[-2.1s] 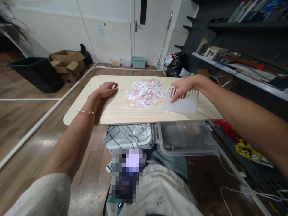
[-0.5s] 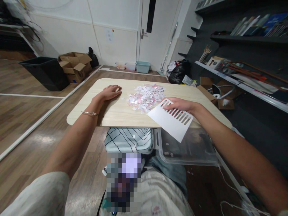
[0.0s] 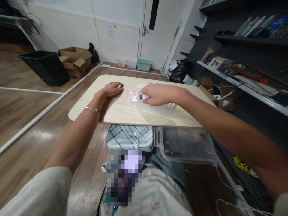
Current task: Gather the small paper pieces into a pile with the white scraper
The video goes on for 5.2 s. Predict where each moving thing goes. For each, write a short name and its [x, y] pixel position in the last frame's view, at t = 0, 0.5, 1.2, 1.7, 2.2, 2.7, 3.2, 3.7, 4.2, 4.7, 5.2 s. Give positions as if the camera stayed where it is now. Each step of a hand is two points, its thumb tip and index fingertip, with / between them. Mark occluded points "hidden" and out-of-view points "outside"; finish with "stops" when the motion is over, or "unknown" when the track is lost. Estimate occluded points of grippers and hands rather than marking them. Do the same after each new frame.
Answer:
white slotted plastic scraper: [155, 107] [144, 109] [146, 110] [145, 110] [147, 112] [146, 112] [143, 112] [146, 116] [144, 117] [143, 111] [128, 128]
right hand: [144, 102]/[143, 101] [147, 107]/[149, 111] [146, 113]/[151, 114] [147, 111]/[151, 113] [150, 113]/[152, 116] [149, 112]/[151, 114] [149, 114]/[150, 114] [149, 117]/[153, 119] [148, 117]/[151, 120] [144, 114]/[151, 116] [127, 133]/[122, 131]

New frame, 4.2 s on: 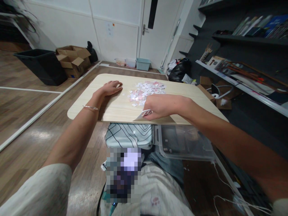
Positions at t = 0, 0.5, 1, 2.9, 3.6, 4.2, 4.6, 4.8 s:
white slotted plastic scraper: [143, 115] [142, 109] [127, 126] [160, 109] [147, 107] [147, 110] [153, 104] [146, 105]
right hand: [146, 116]/[149, 118] [142, 112]/[150, 114] [126, 131]/[121, 129] [147, 102]/[150, 101] [151, 105]/[153, 109] [150, 110]/[153, 112] [154, 104]/[154, 106] [149, 105]/[150, 107]

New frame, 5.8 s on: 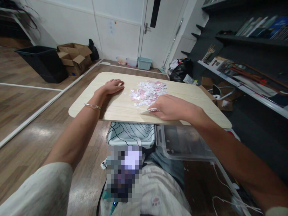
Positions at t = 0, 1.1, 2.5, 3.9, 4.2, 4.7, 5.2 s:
white slotted plastic scraper: [149, 112] [149, 107] [156, 110] [154, 110] [153, 110] [152, 109] [147, 109]
right hand: [154, 111]/[154, 115] [151, 105]/[150, 106] [147, 107]/[151, 105] [148, 113]/[146, 108] [147, 113]/[146, 107] [145, 114]/[142, 107] [138, 114]/[136, 106]

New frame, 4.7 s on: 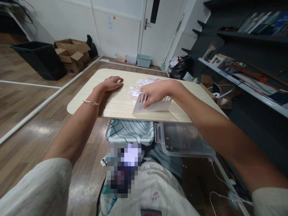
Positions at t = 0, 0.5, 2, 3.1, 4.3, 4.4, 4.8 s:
white slotted plastic scraper: [152, 106] [147, 106] [145, 105] [147, 109] [146, 112] stops
right hand: [144, 110]/[142, 103] [138, 111]/[135, 103] [137, 108]/[136, 100] [140, 109]/[140, 105] [143, 112]/[141, 110] [144, 112]/[141, 110] [144, 112]/[143, 112]

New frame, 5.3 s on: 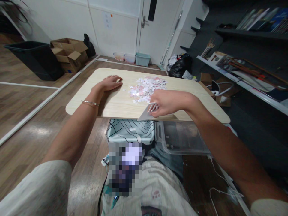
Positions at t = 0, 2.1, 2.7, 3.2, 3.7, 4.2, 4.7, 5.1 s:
white slotted plastic scraper: [149, 112] [191, 111] [189, 103] [190, 104] [185, 102] [184, 102] [186, 108] [185, 103]
right hand: [153, 112]/[156, 114] [183, 114]/[188, 115] [178, 103]/[187, 102] [177, 102]/[189, 101] [172, 100]/[183, 98] [171, 101]/[183, 99] [176, 109]/[188, 107] [175, 103]/[185, 101]

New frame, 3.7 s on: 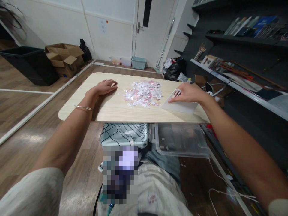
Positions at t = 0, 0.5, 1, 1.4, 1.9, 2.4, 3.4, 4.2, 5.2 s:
white slotted plastic scraper: [179, 104] [178, 105] [179, 110] [178, 105] [175, 108] [177, 110] [185, 106] [181, 109] [173, 93]
right hand: [166, 102]/[176, 100] [165, 103]/[176, 101] [170, 111]/[182, 109] [168, 105]/[178, 103] [163, 109]/[173, 105] [164, 112]/[175, 106] [170, 106]/[177, 102] [171, 104]/[177, 96] [171, 96]/[169, 96]

